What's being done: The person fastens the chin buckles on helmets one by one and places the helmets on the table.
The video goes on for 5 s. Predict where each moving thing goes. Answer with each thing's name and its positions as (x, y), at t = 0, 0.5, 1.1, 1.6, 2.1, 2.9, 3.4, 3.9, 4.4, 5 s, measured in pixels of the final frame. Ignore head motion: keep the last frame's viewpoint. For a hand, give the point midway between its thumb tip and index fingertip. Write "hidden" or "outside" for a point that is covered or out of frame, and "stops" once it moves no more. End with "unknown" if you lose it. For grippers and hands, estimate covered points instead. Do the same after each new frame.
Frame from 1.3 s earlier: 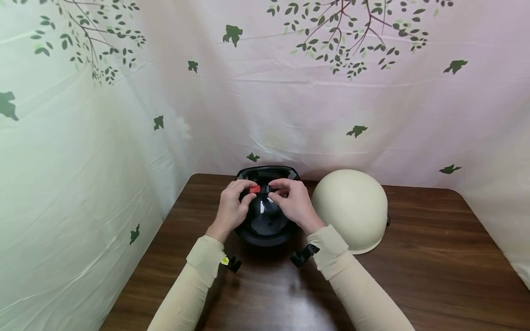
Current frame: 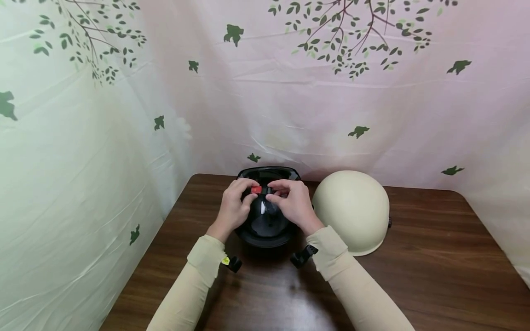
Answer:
left hand: (262, 190) (263, 191) (265, 194) (265, 195) (265, 196) (251, 199) (240, 202) (234, 201) (236, 203) (240, 207)
right hand: (271, 191) (270, 193) (268, 195) (267, 196) (269, 198) (297, 186) (312, 188) (304, 199) (301, 203) (300, 203)

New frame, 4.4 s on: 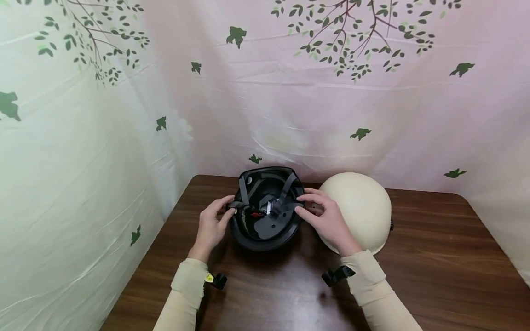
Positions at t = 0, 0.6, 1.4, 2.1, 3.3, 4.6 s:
black helmet: (267, 210) (269, 208) (274, 207) (280, 209) stops
left hand: (237, 204) (241, 209) (253, 216) (258, 219) (293, 195) (268, 191)
right hand: (302, 205) (301, 204) (294, 200) (288, 198) (297, 197) (296, 198)

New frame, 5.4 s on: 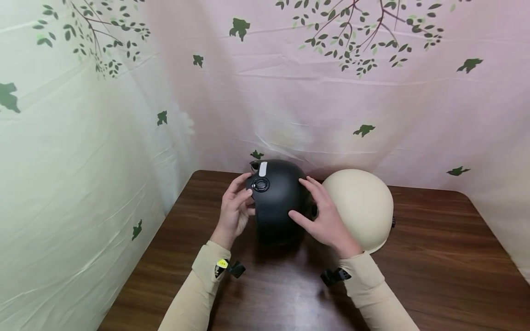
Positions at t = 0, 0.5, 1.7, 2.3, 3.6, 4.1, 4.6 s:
black helmet: (279, 201) (278, 200) (276, 203) (275, 203) (272, 205) (272, 210) (271, 212)
left hand: (254, 182) (247, 185) (243, 187) (249, 187) (263, 191) (259, 197) (267, 200)
right hand: (299, 197) (298, 197) (296, 200) (296, 201) (295, 202) (291, 207) (287, 210)

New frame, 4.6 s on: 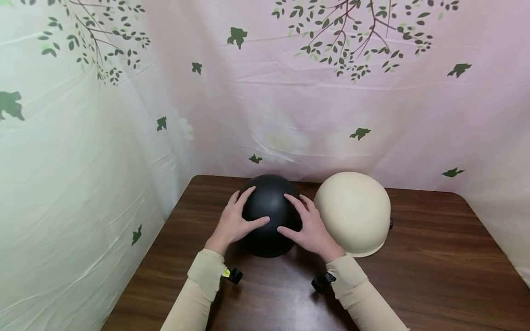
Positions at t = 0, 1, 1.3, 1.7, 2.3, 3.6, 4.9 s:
left hand: (265, 203) (267, 199) (266, 198) (268, 195) (270, 192) (332, 217) (326, 214)
right hand: (286, 213) (302, 210) (334, 196) (365, 199) (366, 200) (368, 202) (378, 204)

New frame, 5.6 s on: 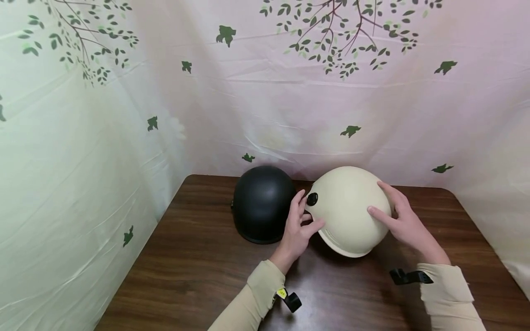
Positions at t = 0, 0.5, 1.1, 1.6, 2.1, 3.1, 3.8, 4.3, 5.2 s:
cream helmet: (350, 211) (351, 209) (350, 205) (350, 203) (348, 203) (354, 202) stops
left hand: (319, 205) (319, 199) (319, 192) (320, 191) (318, 188) (329, 189) (335, 190) (328, 190) (302, 189)
right hand: (383, 196) (385, 196) (382, 193) (382, 192) (379, 193) (386, 193) (372, 193) (388, 194) (408, 191)

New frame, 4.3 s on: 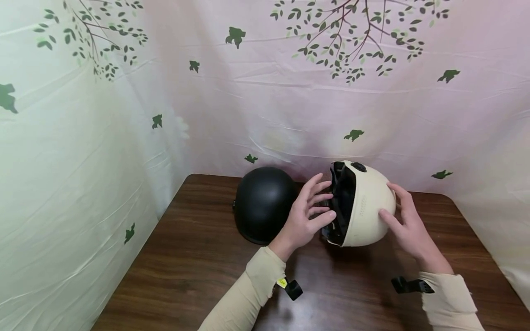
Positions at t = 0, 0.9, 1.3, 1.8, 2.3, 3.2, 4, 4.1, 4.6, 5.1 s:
cream helmet: (361, 204) (360, 204) (366, 206) (358, 213) (351, 207) stops
left hand: (333, 192) (307, 191) (306, 192) (303, 192) (304, 194) (307, 198) (312, 203) stops
right hand: (391, 198) (411, 195) (418, 197) (406, 206) (397, 209) (388, 188) (340, 189) (338, 191) (337, 200) (338, 203)

